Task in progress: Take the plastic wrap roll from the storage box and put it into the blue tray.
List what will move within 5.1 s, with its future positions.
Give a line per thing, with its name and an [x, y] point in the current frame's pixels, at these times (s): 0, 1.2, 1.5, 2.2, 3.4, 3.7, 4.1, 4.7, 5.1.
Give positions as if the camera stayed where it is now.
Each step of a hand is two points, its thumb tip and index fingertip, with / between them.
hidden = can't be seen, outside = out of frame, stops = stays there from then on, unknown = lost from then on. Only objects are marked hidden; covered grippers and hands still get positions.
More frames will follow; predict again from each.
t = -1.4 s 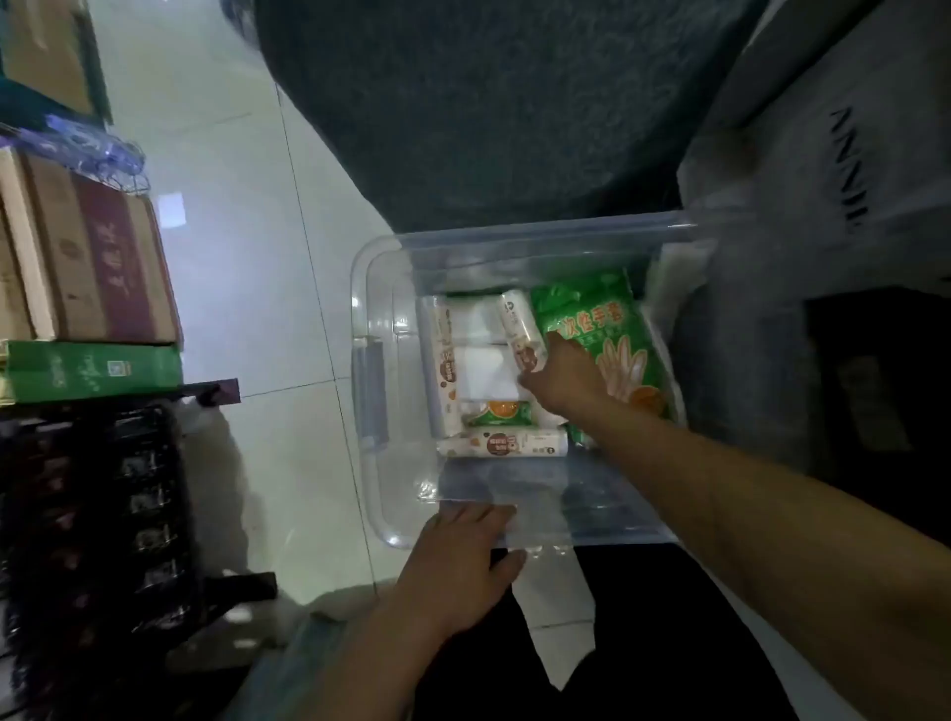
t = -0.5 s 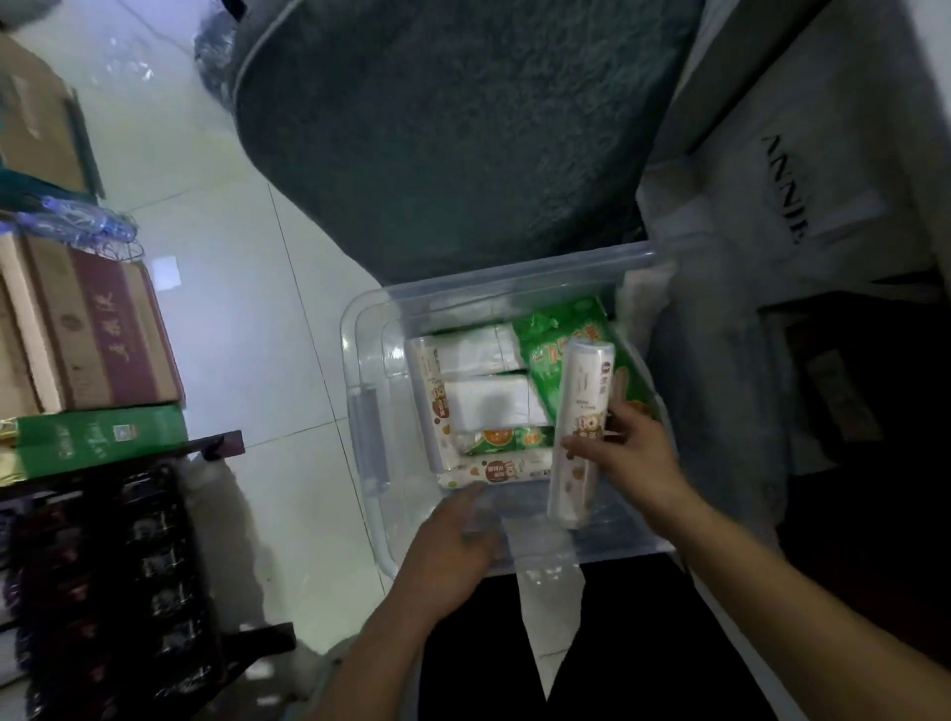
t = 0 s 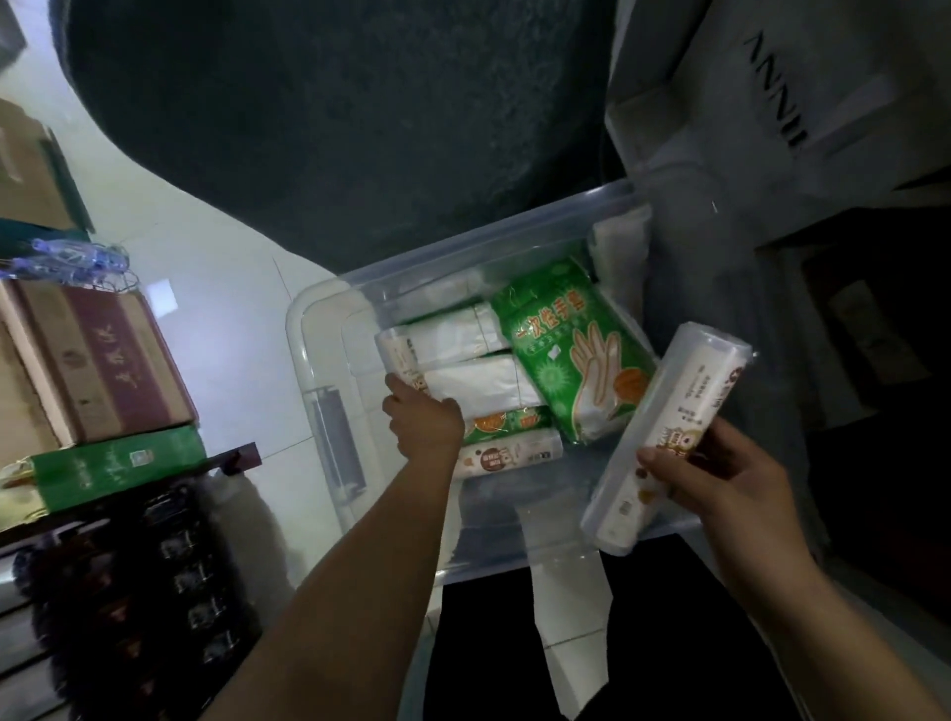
plastic wrap roll with printed label: [669, 437] [775, 479] outside hidden hidden outside hidden hidden hidden
plastic wrap roll with printed label: [412, 384] [279, 547] [108, 501] hidden hidden hidden hidden hidden hidden
left hand: [447, 402]/[393, 379] [264, 621]/[265, 484] [75, 642]/[141, 418] unknown
right hand: [650, 461]/[653, 416] [744, 531]/[776, 383] outside unknown

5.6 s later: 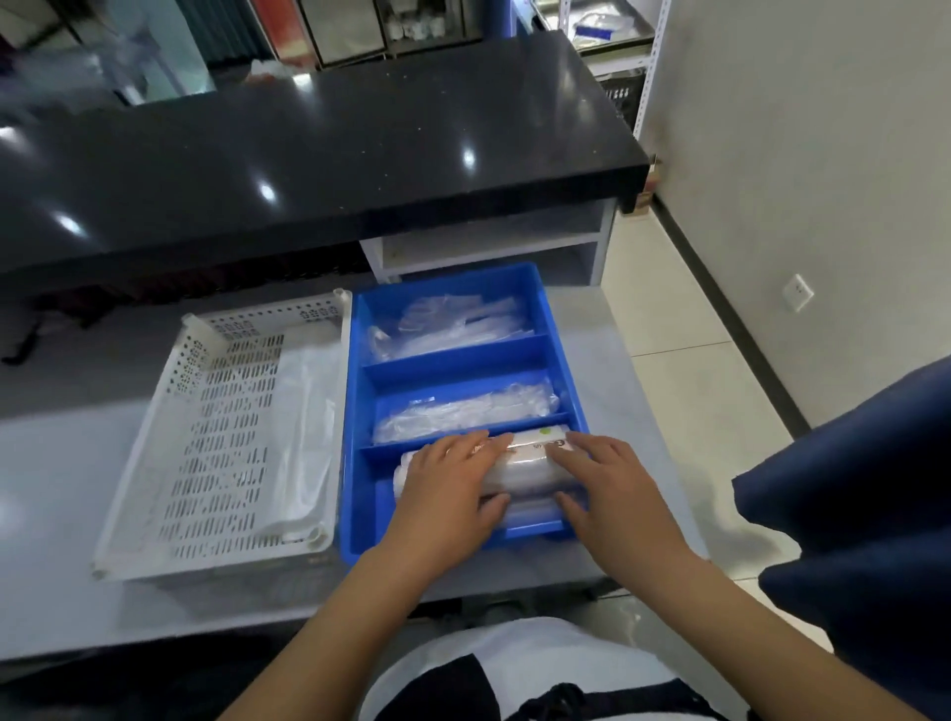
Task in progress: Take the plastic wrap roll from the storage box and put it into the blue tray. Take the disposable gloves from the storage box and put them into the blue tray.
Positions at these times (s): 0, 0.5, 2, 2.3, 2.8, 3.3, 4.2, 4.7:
left hand: [507, 487]/[509, 425] [499, 532]/[480, 457] outside outside outside outside outside outside
right hand: [557, 492]/[548, 444] [554, 479]/[550, 434] outside outside outside outside outside outside

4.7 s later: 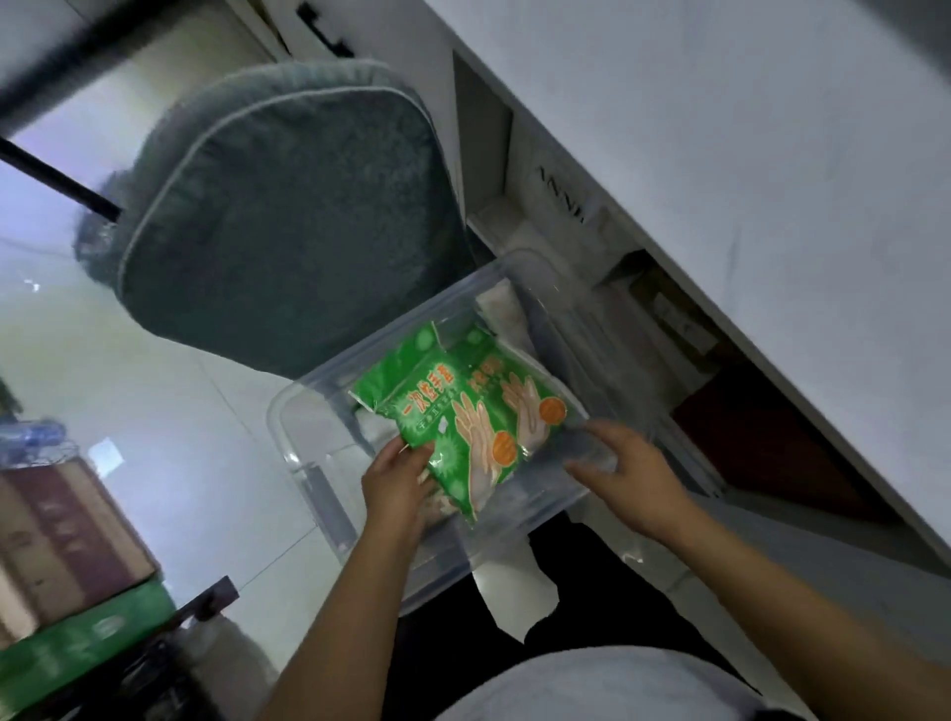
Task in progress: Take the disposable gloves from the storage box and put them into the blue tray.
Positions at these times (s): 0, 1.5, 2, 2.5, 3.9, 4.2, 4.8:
green pack of disposable gloves: [443, 421] [374, 454] [376, 450] [358, 473] outside outside outside
green pack of disposable gloves: [517, 394] [495, 386] [490, 399] [512, 373] outside outside outside
left hand: [436, 447]/[422, 430] [365, 504]/[337, 458] [365, 502]/[341, 455] [357, 527]/[321, 482] outside outside outside
right hand: [566, 472]/[572, 434] [504, 400]/[533, 367] [517, 397]/[516, 395] [553, 395]/[549, 389] outside outside unknown

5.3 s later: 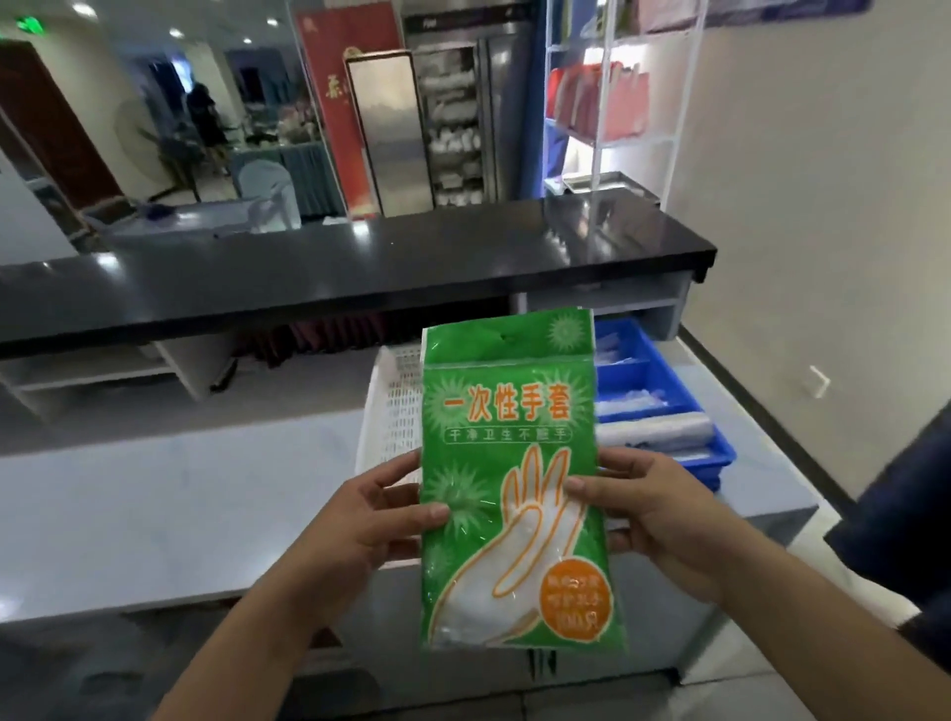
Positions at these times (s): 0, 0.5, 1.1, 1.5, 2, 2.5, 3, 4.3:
green pack of disposable gloves: [514, 483] [575, 316] [631, 283] [645, 261] [613, 259] [576, 320] [576, 306] [599, 298]
green pack of disposable gloves: [516, 485] [574, 321] [629, 289] [644, 266] [613, 264] [575, 323] [574, 310] [599, 310]
left hand: [452, 520]/[452, 449] [545, 389]/[552, 353] [534, 390]/[523, 356] [587, 350]/[576, 344] [594, 361]/[581, 373] [596, 372]/[577, 370] [581, 356]/[569, 339] [584, 367]/[555, 354]
right hand: [563, 487]/[547, 466] [625, 345]/[615, 333] [672, 299]/[661, 292] [679, 270]/[668, 266] [638, 289]/[629, 278] [581, 324]/[565, 318] [587, 326]/[574, 303] [604, 362]/[602, 351]

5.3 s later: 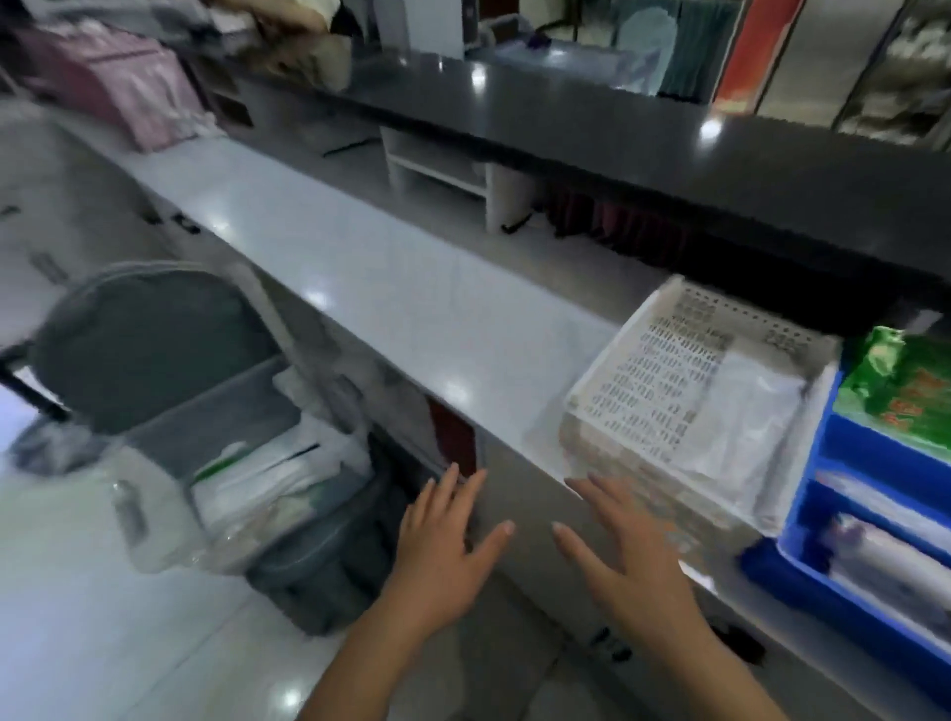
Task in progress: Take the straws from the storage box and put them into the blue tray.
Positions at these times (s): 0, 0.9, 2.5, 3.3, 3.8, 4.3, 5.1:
banded white bundle of straws: hidden [264, 359] [316, 422] [220, 444] [203, 444] [147, 379] [333, 297]
banded white bundle of straws: hidden [301, 394] [301, 394] [302, 396] [310, 417] [278, 395] [487, 335]
left hand: [504, 518]/[478, 463] [210, 451]/[183, 447] [324, 433]/[321, 441] [232, 465]/[228, 466] [216, 467]/[213, 466] [165, 406]/[170, 401] [330, 301]/[338, 292]
right hand: [547, 526]/[558, 477] [251, 371]/[253, 359] [323, 406]/[335, 393] [279, 390]/[272, 368] [293, 399]/[293, 395] [278, 353]/[274, 347] [480, 256]/[474, 253]

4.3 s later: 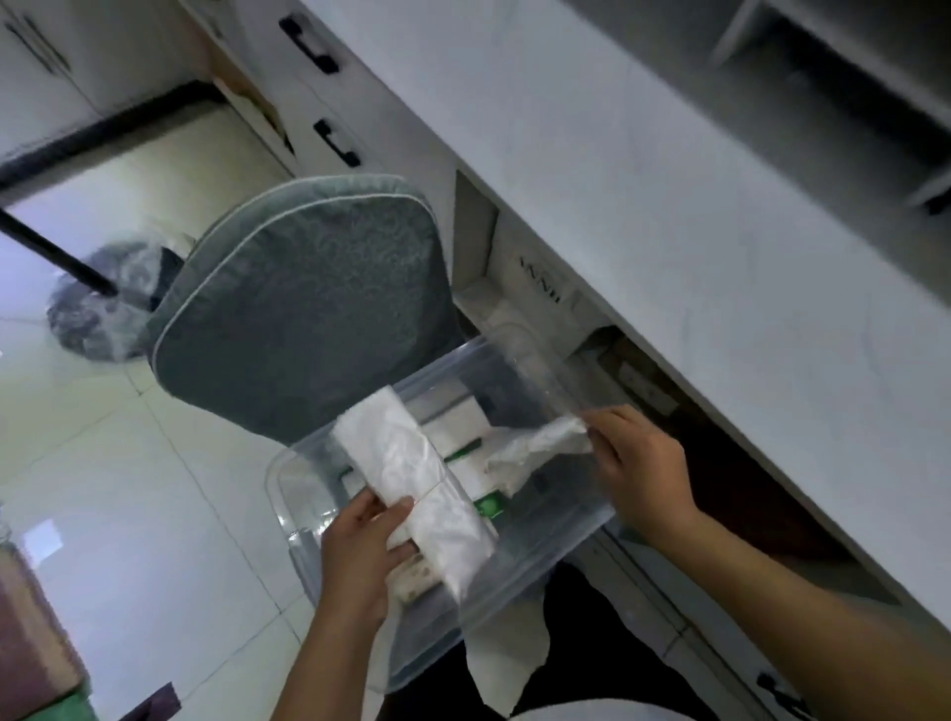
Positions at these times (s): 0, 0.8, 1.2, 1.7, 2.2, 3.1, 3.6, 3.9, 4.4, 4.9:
banded white bundle of straws: [416, 492] [885, 464] [942, 455] outside outside outside outside outside outside outside
banded white bundle of straws: [532, 449] outside [886, 445] [884, 451] [938, 426] outside outside outside outside outside
left hand: [413, 501]/[406, 478] [837, 445]/[822, 406] [874, 440]/[856, 408] [899, 428]/[883, 398] outside outside outside outside unknown
right hand: [600, 435]/[589, 420] outside outside outside outside outside outside outside outside outside

